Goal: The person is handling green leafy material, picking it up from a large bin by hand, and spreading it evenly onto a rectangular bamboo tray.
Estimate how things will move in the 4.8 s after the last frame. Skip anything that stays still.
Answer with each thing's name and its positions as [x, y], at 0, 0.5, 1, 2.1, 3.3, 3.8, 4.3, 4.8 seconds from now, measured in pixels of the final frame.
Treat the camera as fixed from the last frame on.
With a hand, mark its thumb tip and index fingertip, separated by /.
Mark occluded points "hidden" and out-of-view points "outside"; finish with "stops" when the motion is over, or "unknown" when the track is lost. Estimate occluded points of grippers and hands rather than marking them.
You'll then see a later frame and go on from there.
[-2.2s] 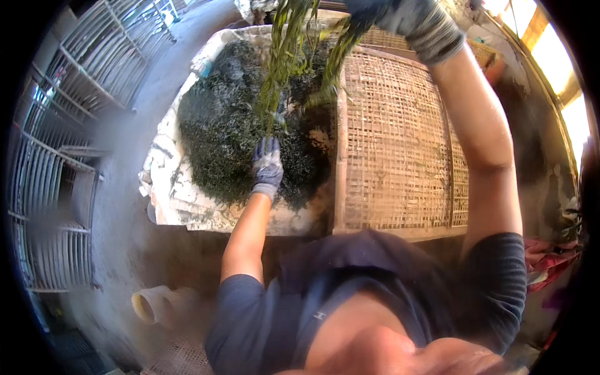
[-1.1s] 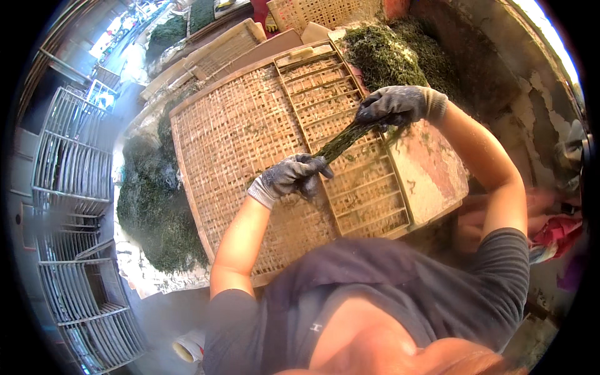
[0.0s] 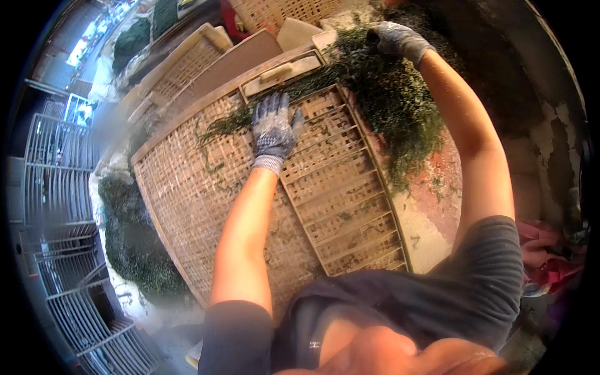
first bunch of green seaweed strands: [300, 89] [297, 89] [280, 96] [288, 93] [299, 88] [256, 109] [262, 103] [272, 102]
left hand: [299, 112]/[284, 94] [295, 112]/[281, 95] [312, 111]/[301, 92] [281, 111]/[278, 94] [297, 110]/[292, 86] [328, 106]/[323, 91] [315, 103]/[313, 86] [244, 146]/[244, 129]
right hand: [380, 39]/[373, 35] [379, 9]/[375, 9] outside [324, 71]/[316, 59] [334, 88]/[326, 59] [271, 97]/[272, 97] [313, 69]/[309, 64] [317, 97]/[312, 96]

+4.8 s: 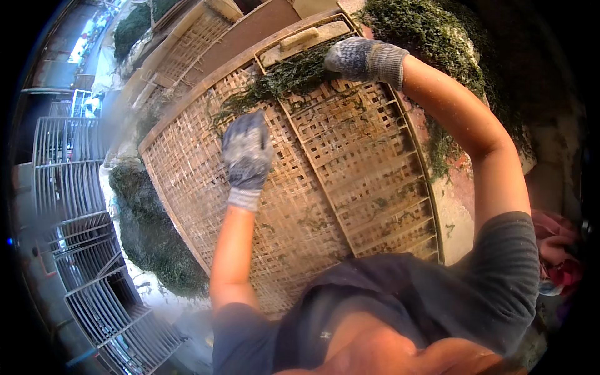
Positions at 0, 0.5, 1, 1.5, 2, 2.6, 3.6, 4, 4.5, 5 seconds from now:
first bunch of green seaweed strands: [291, 75] [281, 78] [259, 100] [262, 81] [300, 62] [304, 60] [297, 68] [294, 52] stops
wooden press block with handle: [302, 41] [302, 41] [302, 41] [302, 41] [302, 41] [302, 41] [287, 45] [297, 37] [301, 64] [301, 75]
left hand: [263, 127]/[262, 108] [275, 95]/[272, 89] [310, 103]/[310, 78] [319, 90]/[312, 83] [306, 91]/[300, 73] [309, 85]/[295, 66] [310, 91]/[296, 70] [301, 87]/[288, 56] [299, 100]/[289, 75] [205, 254]/[194, 248]
right hand: [343, 67]/[337, 66] [302, 74]/[281, 68] [250, 82]/[238, 73] [278, 81]/[269, 80] [341, 46]/[326, 40] [328, 62]/[315, 49] [296, 61]/[290, 57] [303, 40]/[295, 32] [302, 72]/[291, 60] [236, 217]/[223, 206]

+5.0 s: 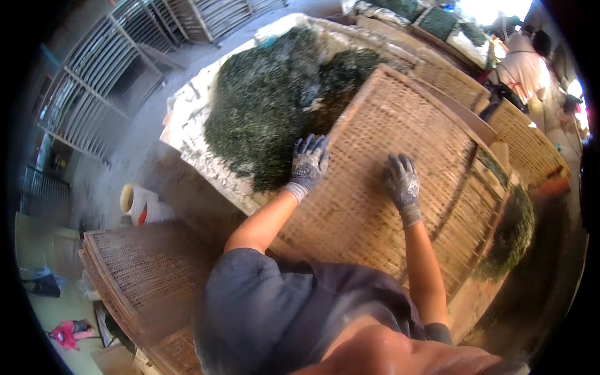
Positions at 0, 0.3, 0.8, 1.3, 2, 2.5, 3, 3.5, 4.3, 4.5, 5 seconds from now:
second bunch of green seaweed strands: hidden hidden hidden hidden hidden hidden hidden hidden [272, 147] [265, 136] [266, 117]
large clump of wet seaweed: hidden [270, 126] [280, 134] [268, 114] [264, 44] [260, 36] outside [259, 14] [246, 100] hidden hidden
left hand: [327, 154]/[327, 140] [285, 148]/[273, 124] [290, 170]/[295, 144] [265, 110]/[272, 94] [250, 5]/outside outside outside outside [254, 114]/[255, 97] [238, 102]/[238, 86] [299, 149]/[290, 115]
right hand: [387, 173]/[391, 158] [370, 168]/[376, 151] [376, 171]/[381, 155] [371, 165]/[378, 149] [369, 164]/[378, 149] [370, 162]/[381, 147] [256, 67]/[263, 40] [297, 63]/[290, 36] [276, 145]/[271, 139] [268, 124]/[263, 119] [271, 112]/[281, 86]

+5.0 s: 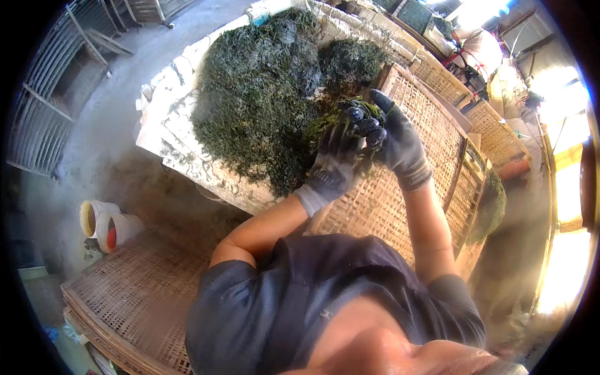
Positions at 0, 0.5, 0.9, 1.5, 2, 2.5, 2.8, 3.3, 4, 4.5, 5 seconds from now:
second bunch of green seaweed strands: [342, 122] [358, 101] [470, 88] [480, 210] [476, 212] [464, 174] [469, 177] [469, 177] [456, 164] [459, 166] [453, 168]
left hand: [371, 158]/[370, 124] [343, 148]/[344, 123] [295, 124]/[299, 117] [458, 170]/[455, 158] [474, 208]/[463, 212] [463, 181]/[467, 171] [462, 183]/[466, 174] [460, 180]/[464, 171] [461, 186]/[464, 179] [464, 183]/[469, 173] [464, 195]/[471, 185]
right hand: [372, 124]/[369, 92] [412, 85]/[392, 73] [539, 88]/[521, 66] [483, 214]/[481, 207] [484, 222]/[482, 215] [476, 182]/[477, 178] [497, 202]/[500, 195] [512, 199]/[513, 193] [474, 181]/[472, 176] [464, 186]/[467, 176] [479, 185]/[484, 176]

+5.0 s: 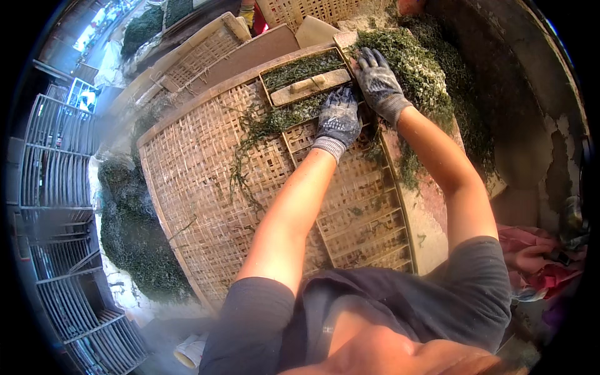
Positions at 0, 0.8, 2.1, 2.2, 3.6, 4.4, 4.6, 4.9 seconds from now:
second bunch of green seaweed strands: [300, 112] [311, 105] [285, 113] [298, 110] [319, 103] [298, 110] [301, 112] [300, 94]
left hand: [356, 117]/[352, 93] [276, 107]/[292, 96] [316, 133]/[311, 120] [312, 132]/[308, 122] [305, 132]/[305, 111] [318, 140]/[317, 118] [333, 152]/[343, 131] [328, 153]/[341, 135]
right hand: [359, 82]/[352, 63] [340, 93]/[332, 84] [284, 119]/[276, 116] [299, 111]/[287, 105] [370, 102]/[366, 87] [318, 96]/[311, 90] [303, 102]/[297, 95] [302, 89]/[296, 76]

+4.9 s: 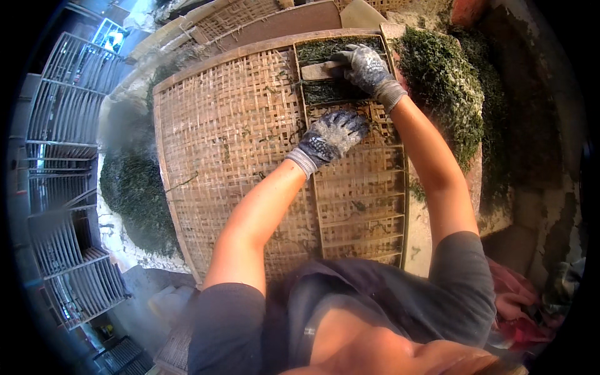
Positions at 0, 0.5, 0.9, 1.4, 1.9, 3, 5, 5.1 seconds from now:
wooden press block with handle: [339, 69] [348, 89] stops
another large clump of wet seaweed: hidden hidden hidden hidden hidden [162, 190] [76, 192] [75, 194]
left hand: [349, 140]/[367, 126] [297, 109]/[297, 91] [266, 174]/[267, 167] [97, 223]/[99, 212] [180, 185]/[176, 175] [180, 203]/[175, 193] [60, 191]/[58, 186] [57, 192]/[57, 187]
right hand: [339, 69]/[337, 54] [370, 109]/[374, 98] [346, 144]/[349, 136] [247, 221]/[250, 205] [171, 224]/[178, 219] [215, 183]/[209, 168] [127, 205]/[110, 196] [110, 215]/[93, 206]

